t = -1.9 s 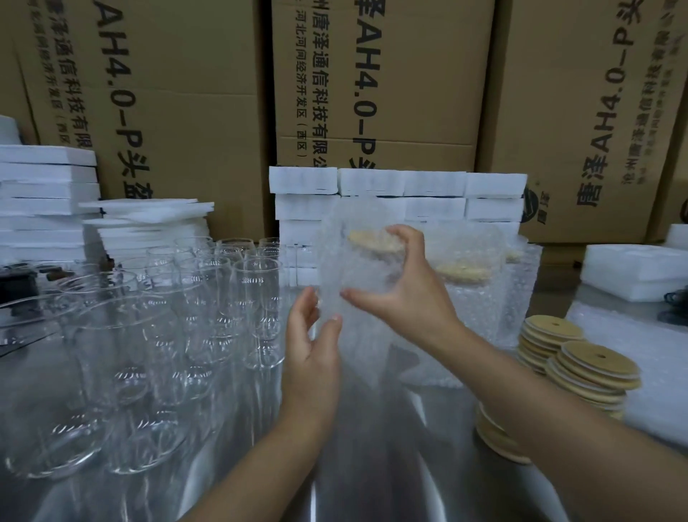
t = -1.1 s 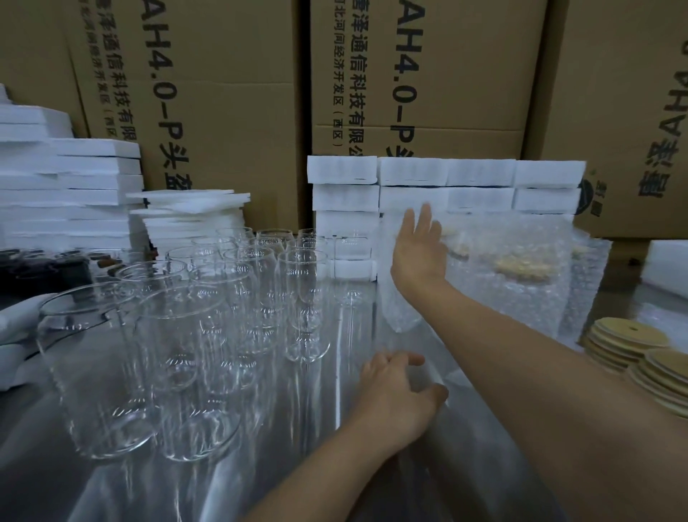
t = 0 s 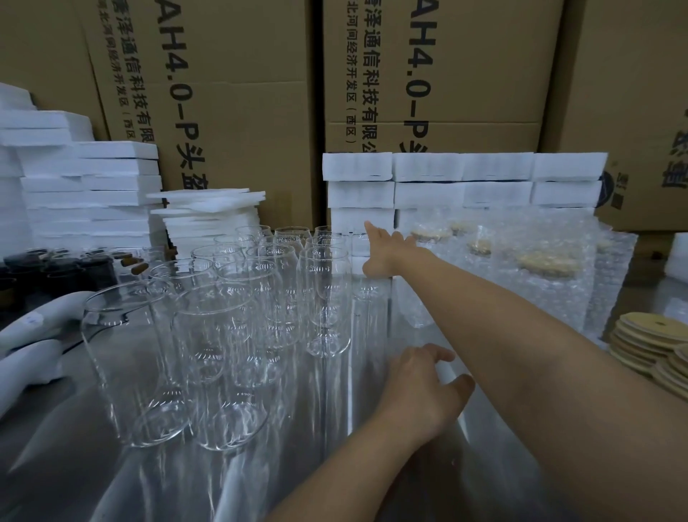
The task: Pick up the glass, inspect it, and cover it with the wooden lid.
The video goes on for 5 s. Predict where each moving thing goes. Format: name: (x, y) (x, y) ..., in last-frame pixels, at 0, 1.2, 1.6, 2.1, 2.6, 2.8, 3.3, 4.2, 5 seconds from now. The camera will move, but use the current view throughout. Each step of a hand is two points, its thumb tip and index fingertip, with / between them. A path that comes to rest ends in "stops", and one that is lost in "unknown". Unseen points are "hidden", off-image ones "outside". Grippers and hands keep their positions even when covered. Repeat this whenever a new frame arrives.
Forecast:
clear drinking glass: (371, 271) (383, 244) (442, 273) (430, 321) (439, 334) (446, 339) (452, 346) (448, 343) (433, 328)
left hand: (469, 368)/(454, 348) (460, 368)/(449, 350) (445, 358)/(374, 314) (441, 360)/(391, 323) (445, 370)/(399, 316) (456, 378)/(409, 322) (478, 399)/(404, 313) (463, 392)/(402, 312) (432, 376)/(398, 351)
right hand: (371, 265)/(369, 220) (382, 235)/(386, 225) (433, 283)/(442, 278) (434, 349)/(440, 359) (427, 367)/(444, 292) (423, 375)/(446, 303) (438, 356)/(466, 307) (465, 298)/(460, 306) (434, 347)/(448, 275)

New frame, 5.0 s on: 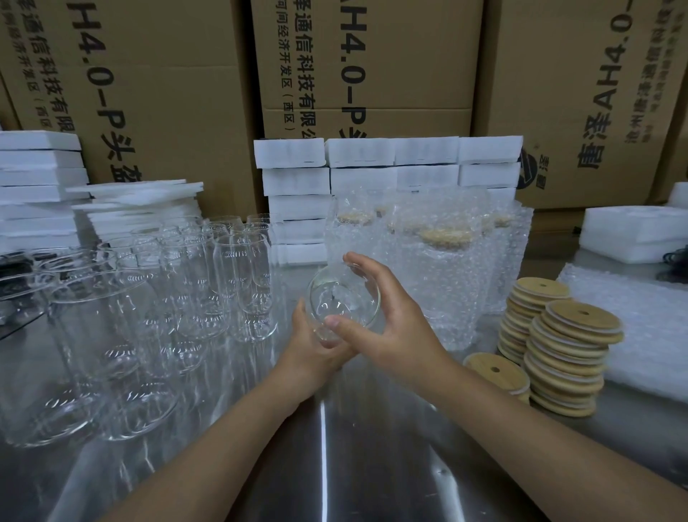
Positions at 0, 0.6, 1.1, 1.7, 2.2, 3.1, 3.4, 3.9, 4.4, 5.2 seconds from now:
clear drinking glass: (342, 303) (343, 296) (324, 308) (331, 314) (337, 311) (343, 308) (354, 303) (356, 305) (363, 312) (355, 318)
left hand: (350, 350)/(323, 330) (379, 321)/(343, 287) (314, 284)/(364, 340) (301, 279)/(364, 313) (312, 282)/(362, 323) (319, 287)/(359, 309) (334, 286)/(370, 295) (386, 312)/(335, 277) (389, 330)/(345, 283) (329, 289)/(350, 293)
right hand: (325, 317)/(342, 250) (364, 289)/(361, 248) (338, 316)/(336, 275) (311, 369)/(328, 275) (321, 337)/(346, 275) (376, 287)/(353, 269) (347, 301)/(359, 250) (359, 281)/(373, 241) (366, 273)/(390, 240) (344, 295)/(384, 248)

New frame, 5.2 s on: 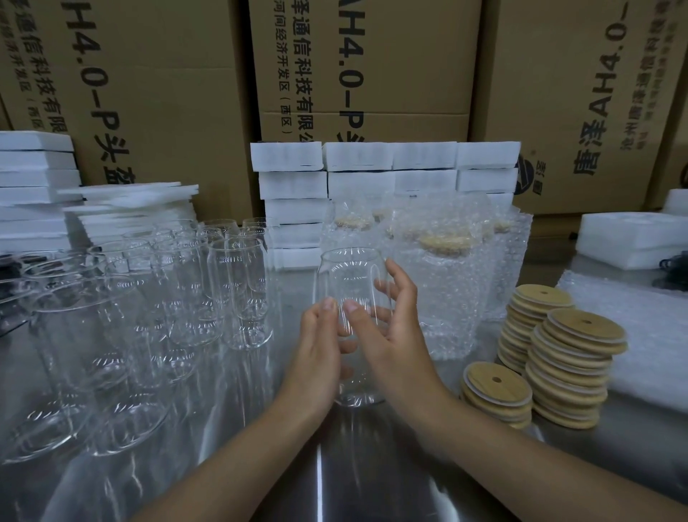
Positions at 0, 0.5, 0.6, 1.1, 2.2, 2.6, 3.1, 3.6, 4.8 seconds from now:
clear drinking glass: (354, 326) (356, 323) (356, 323) (349, 334) (326, 329) (328, 330) (361, 356) stops
round wooden lid: (497, 383) (497, 383) (497, 383) (497, 383) (498, 383) (441, 360) (414, 236) (374, 272) (372, 272)
left hand: (326, 297)/(348, 300) (320, 290)/(349, 291) (319, 289)/(347, 292) (313, 290)/(356, 308) (269, 287)/(345, 316) (290, 285)/(342, 303) (352, 298)/(368, 309) (355, 313)/(377, 312) (350, 309)/(370, 309)
right hand: (342, 302)/(383, 255) (352, 295)/(382, 261) (350, 296)/(384, 261) (328, 313)/(376, 251) (482, 420)/(442, 348) (400, 362)/(409, 329) (395, 237)/(424, 246) (372, 277)/(350, 259) (609, 314)/(616, 313)

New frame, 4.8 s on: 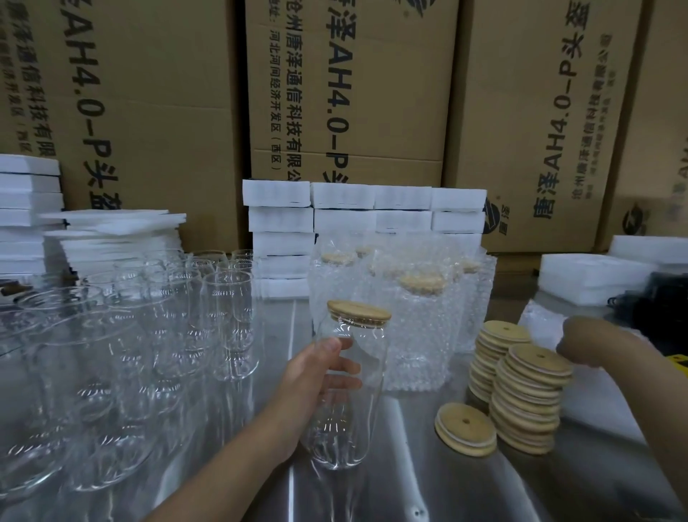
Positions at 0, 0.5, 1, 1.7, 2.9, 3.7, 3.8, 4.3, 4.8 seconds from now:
clear drinking glass: (348, 390) (347, 390) (346, 389) (303, 352) (312, 355) (294, 344) stops
round wooden lid: (359, 312) (358, 313) (357, 312) (287, 287) (288, 285) (261, 286) (261, 288) stops
bubble wrap bag: (586, 361) (578, 355) (498, 270) (393, 355) (414, 360) (423, 362) (425, 364) (430, 372) (420, 383)
left hand: (337, 344)/(354, 342) (337, 341)/(353, 342) (330, 339)/(351, 340) (276, 317)/(297, 311) (262, 318)/(312, 310) (254, 316)/(284, 298) (257, 324)/(280, 298) (260, 328)/(277, 298) (258, 325)/(274, 303)
right hand: (560, 349)/(567, 347) (550, 343)/(557, 336) (494, 242)/(497, 254) (334, 426)/(352, 415) (378, 372)/(349, 363) (350, 395)/(338, 349) (359, 391)/(353, 364) (346, 375)/(363, 368) (334, 381)/(350, 394)

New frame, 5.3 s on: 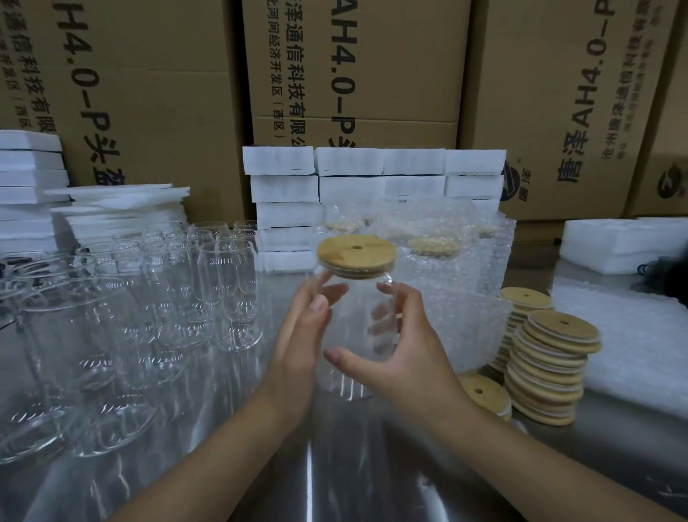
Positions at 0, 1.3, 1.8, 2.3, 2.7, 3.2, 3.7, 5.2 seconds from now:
clear drinking glass: (355, 326) (421, 297) (425, 293) (433, 295) (406, 324) (398, 303) (404, 295) (393, 306)
round wooden lid: (356, 254) (456, 223) (472, 221) (476, 221) (419, 238) (440, 234) (457, 220) (426, 222)
bubble wrap bag: (446, 334) (448, 331) (445, 332) (437, 349) (424, 386) (409, 418) (400, 396) (388, 369)
left hand: (323, 300)/(339, 267) (358, 341)/(367, 343) (374, 351)/(354, 330) (384, 374)/(375, 322) (355, 343)/(352, 281) (413, 391)/(335, 273) (408, 375)/(334, 265) (377, 387)/(361, 296)
right hand: (324, 365)/(373, 280) (401, 282)/(437, 250) (411, 270)/(438, 252) (413, 273)/(473, 237) (375, 308)/(431, 248) (408, 271)/(435, 252) (420, 269)/(446, 239) (365, 312)/(411, 246)

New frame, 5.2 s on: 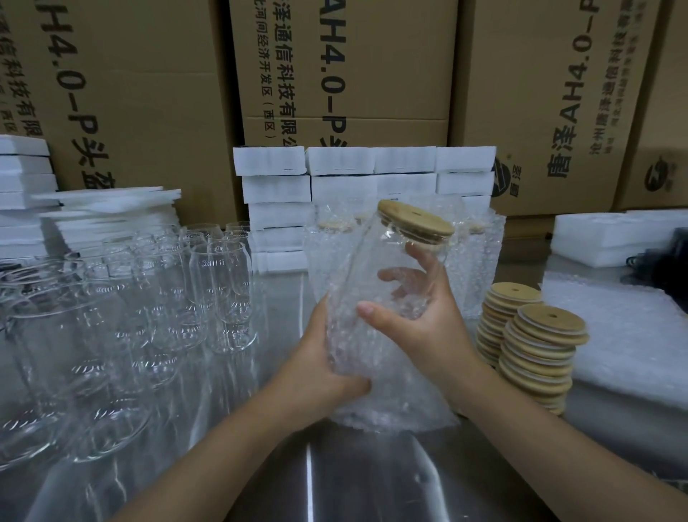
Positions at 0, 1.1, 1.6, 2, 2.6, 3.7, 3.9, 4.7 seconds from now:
clear drinking glass: (385, 303) (326, 344) (377, 290) (370, 317) (304, 267) (285, 258) stops
round wooden lid: (415, 221) (310, 276) (403, 224) (394, 257) (306, 240) (289, 233) stops
bubble wrap bag: (382, 366) (322, 327) (380, 273) (375, 301) (301, 271) (285, 254) stops
clear drinking glass: (224, 297) (224, 297) (224, 297) (224, 297) (224, 297) (224, 297) (223, 297) (287, 295)
left hand: (371, 384)/(354, 294) (331, 303)/(297, 263) (386, 362)/(331, 273) (379, 381)/(340, 285) (349, 355)/(329, 332) (323, 327)/(325, 338) (310, 325)/(312, 338) (387, 394)/(395, 377)
right hand: (356, 310)/(401, 244) (319, 398)/(334, 294) (351, 323)/(375, 267) (358, 315)/(391, 240) (288, 281)/(323, 254) (243, 300)/(231, 221) (243, 309)/(214, 227) (289, 292)/(297, 291)

